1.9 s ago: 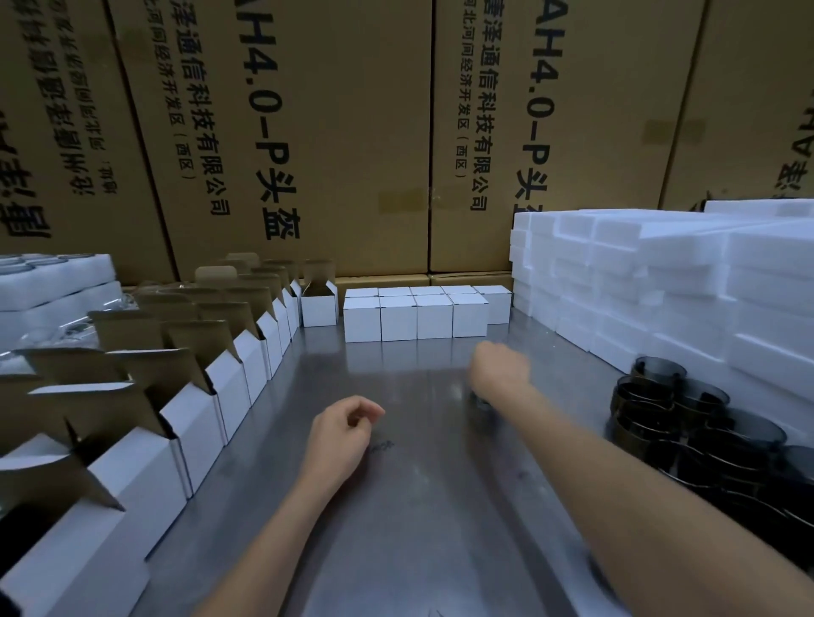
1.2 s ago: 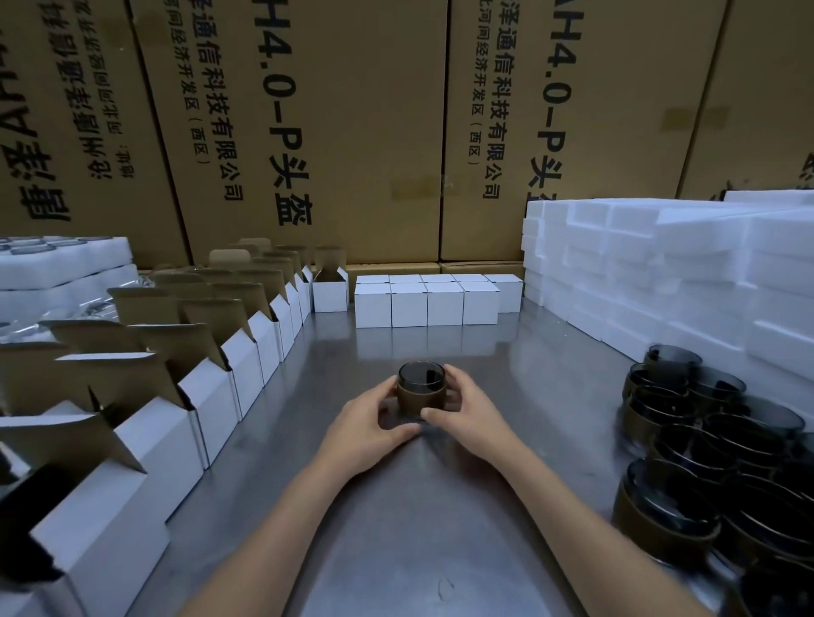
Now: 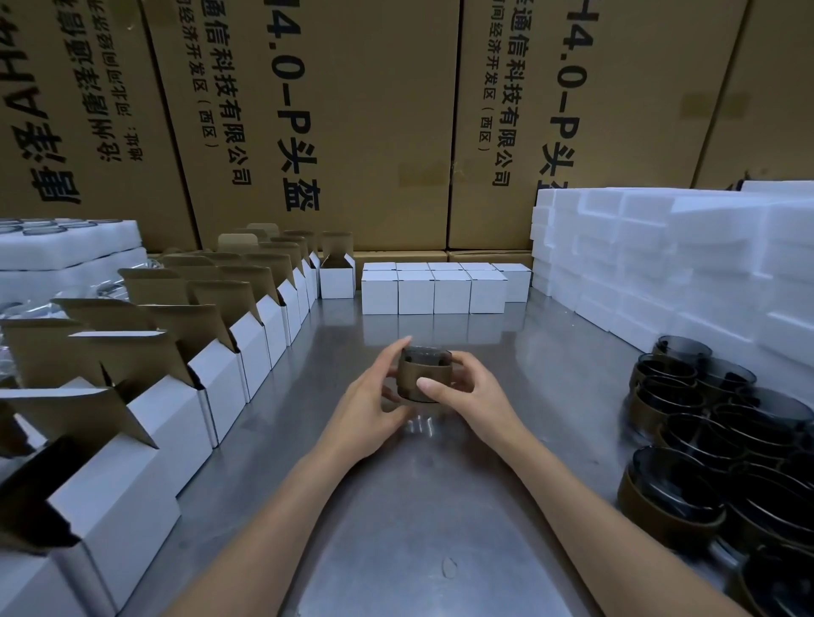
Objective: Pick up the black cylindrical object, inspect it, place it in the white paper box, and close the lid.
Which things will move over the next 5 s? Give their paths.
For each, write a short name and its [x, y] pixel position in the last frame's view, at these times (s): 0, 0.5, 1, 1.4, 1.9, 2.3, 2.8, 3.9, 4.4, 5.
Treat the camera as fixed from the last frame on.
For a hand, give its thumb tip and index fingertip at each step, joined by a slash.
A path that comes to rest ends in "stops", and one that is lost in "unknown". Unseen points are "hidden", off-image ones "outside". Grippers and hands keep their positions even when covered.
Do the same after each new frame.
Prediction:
dark glass cup with brown sleeve: [425, 374] [412, 379] [413, 382] [411, 375] [418, 377] [416, 376] [415, 376] [417, 378] [419, 383] [416, 391]
left hand: [417, 406]/[414, 337] [406, 354]/[406, 386] [414, 370]/[412, 372] [413, 407]/[404, 351] [410, 403]/[403, 353] [410, 402]/[403, 352] [411, 405]/[404, 354] [413, 406]/[411, 350] [418, 413]/[407, 360] [423, 402]/[407, 375]
right hand: [416, 385]/[430, 359] [426, 364]/[422, 404] [420, 371]/[417, 391] [419, 406]/[421, 359] [413, 405]/[427, 349] [425, 404]/[431, 337] [422, 403]/[430, 349] [421, 404]/[429, 355] [429, 410]/[427, 361] [405, 425]/[428, 372]

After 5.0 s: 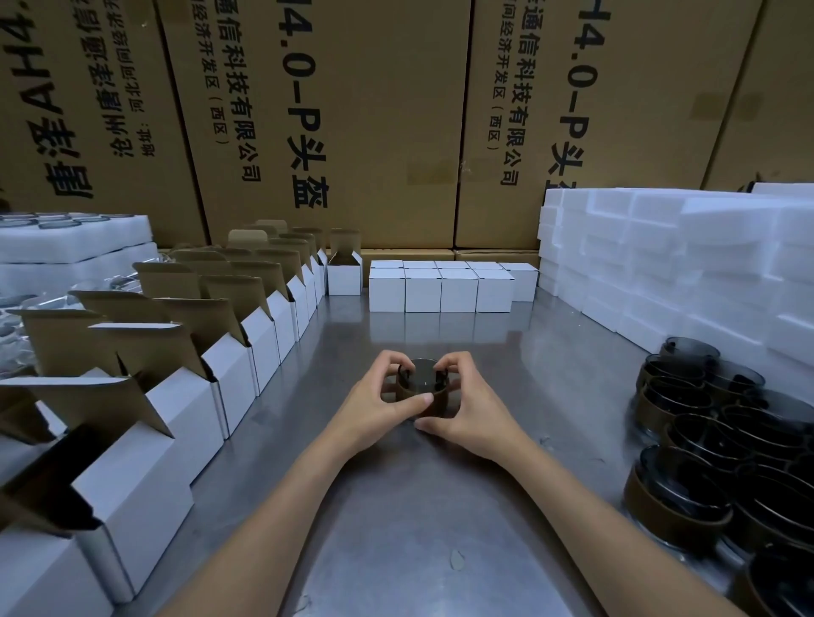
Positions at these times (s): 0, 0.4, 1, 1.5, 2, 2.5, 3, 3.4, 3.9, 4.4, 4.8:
small white paper box: [345, 275] [345, 275] [345, 275] [345, 275] [349, 256] [387, 304] [417, 340] [422, 349] [422, 361] stops
left hand: [431, 398]/[416, 372] [400, 340]/[413, 371] [363, 310]/[365, 309] [346, 288]/[347, 279] [358, 279]/[354, 273] [388, 308]/[389, 310] [397, 339]/[420, 343] [418, 332]/[391, 312] [379, 335]/[393, 315] [379, 339]/[401, 311] [387, 338]/[405, 312]
right hand: [413, 421]/[436, 369] [436, 357]/[440, 360] [416, 315]/[410, 325] [404, 318]/[404, 331] [415, 314]/[410, 323] [438, 342]/[432, 344] [448, 341]/[449, 330] [433, 335]/[445, 323] [468, 341]/[449, 346] [465, 345]/[445, 344] [410, 338]/[418, 338]

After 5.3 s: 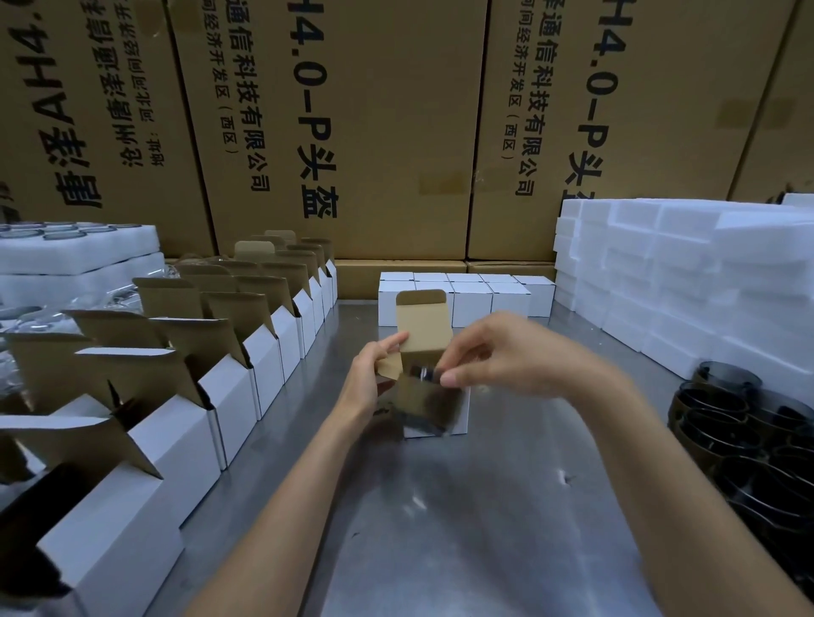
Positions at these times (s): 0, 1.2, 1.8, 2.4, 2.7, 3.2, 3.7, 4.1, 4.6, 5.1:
dark glass cup with brown sleeve: [426, 399] [438, 378] hidden hidden hidden hidden hidden hidden hidden hidden
small white paper box: [435, 397] [439, 401] [439, 401] [439, 401] [445, 399] [527, 347] [552, 313] [545, 307] stops
left hand: [380, 347]/[414, 335] [411, 358]/[408, 324] [432, 364]/[433, 360] [424, 375]/[427, 364] [420, 348]/[441, 350] [399, 332]/[397, 324] [385, 315]/[360, 301] [389, 315]/[378, 299] [393, 319]/[380, 298] [392, 332]/[397, 321]
right hand: [434, 379]/[437, 381] [459, 361]/[468, 329] [452, 353]/[446, 353] [448, 375]/[445, 362] [432, 376]/[454, 358] [501, 344]/[558, 332] [541, 309]/[581, 300] [544, 298]/[570, 292] [550, 309]/[570, 294] [535, 336]/[539, 323]

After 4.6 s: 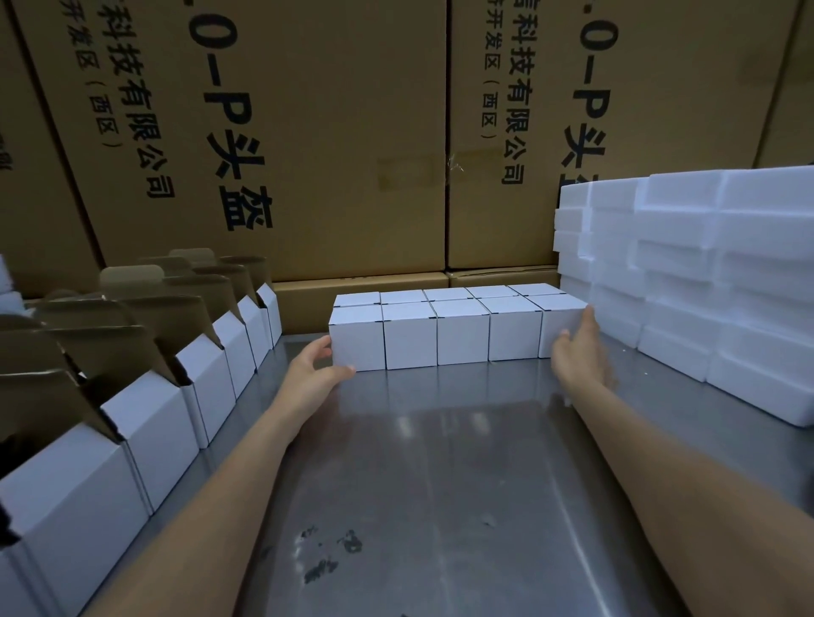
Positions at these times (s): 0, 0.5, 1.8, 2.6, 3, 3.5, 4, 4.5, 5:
dark glass cup with brown sleeve: hidden hidden outside [493, 601] outside outside outside outside outside
left hand: [352, 364]/[332, 333] [348, 389]/[354, 370] [389, 594]/[436, 602] outside/[422, 502] outside/[445, 533] outside/[451, 548] outside/[463, 578] outside/[470, 523] outside
right hand: [570, 330]/[594, 307] [561, 374]/[561, 353] [743, 500]/[724, 467] outside/[502, 497] outside/[481, 515] outside/[463, 537] outside/[471, 554] [550, 538]/[492, 552] outside

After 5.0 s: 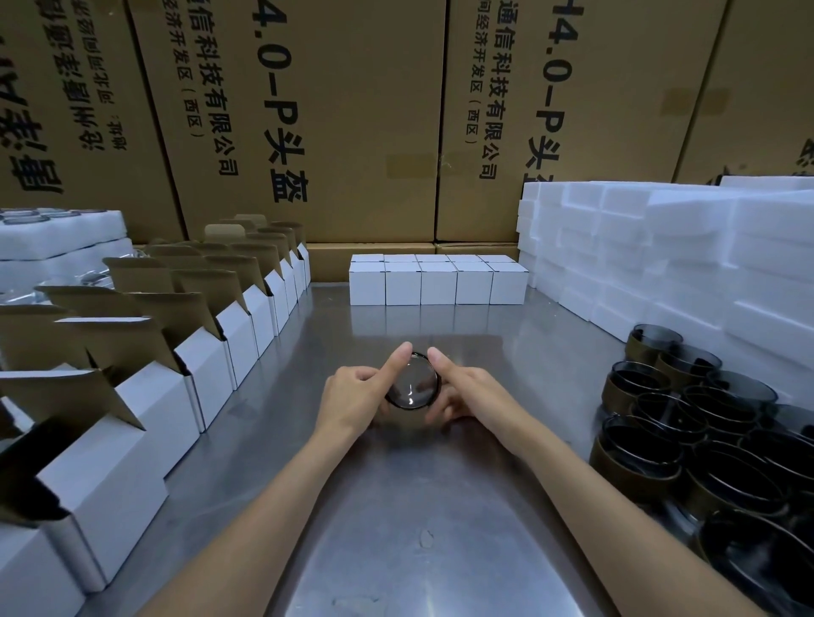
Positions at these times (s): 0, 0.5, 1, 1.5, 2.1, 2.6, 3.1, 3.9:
left hand: [408, 348]/[385, 407] [412, 362]/[410, 366] [423, 402]/[409, 335] [418, 395]/[406, 336] [414, 396]/[397, 346] [413, 397]/[398, 347] [403, 399]/[401, 349] [418, 407]/[402, 361]
right hand: [429, 349]/[418, 403] [416, 384]/[420, 358] [419, 397]/[429, 344] [421, 393]/[428, 340] [419, 397]/[421, 332] [414, 399]/[428, 340] [408, 403]/[420, 337] [401, 418]/[426, 373]

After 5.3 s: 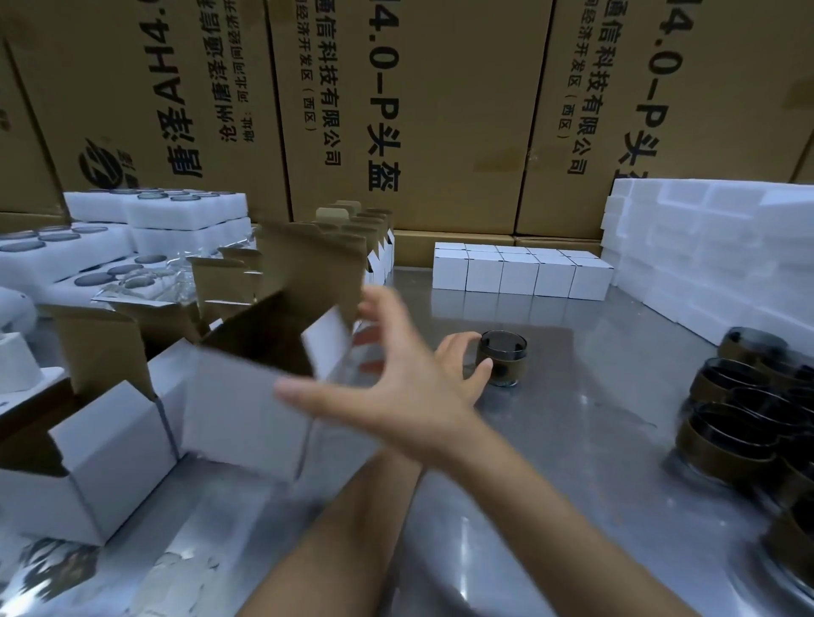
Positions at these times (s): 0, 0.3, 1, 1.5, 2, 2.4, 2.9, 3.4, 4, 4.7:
dark glass cup with brown sleeve: [501, 357] [504, 359] [543, 383] [543, 383] [543, 383] [543, 383] [542, 384] [501, 311] [493, 333] hidden
small white paper box: [261, 388] [484, 270] [500, 334] [478, 354] [478, 357] [483, 356] [492, 352] [495, 358] stops
right hand: [280, 394]/[347, 279] [494, 268]/[549, 223] [506, 337]/[531, 285] [511, 319]/[499, 312] [518, 323]/[506, 314] [528, 306]/[533, 300] [537, 376]/[543, 371] [502, 311]/[501, 309] [498, 321]/[486, 329] [511, 332]/[523, 296]

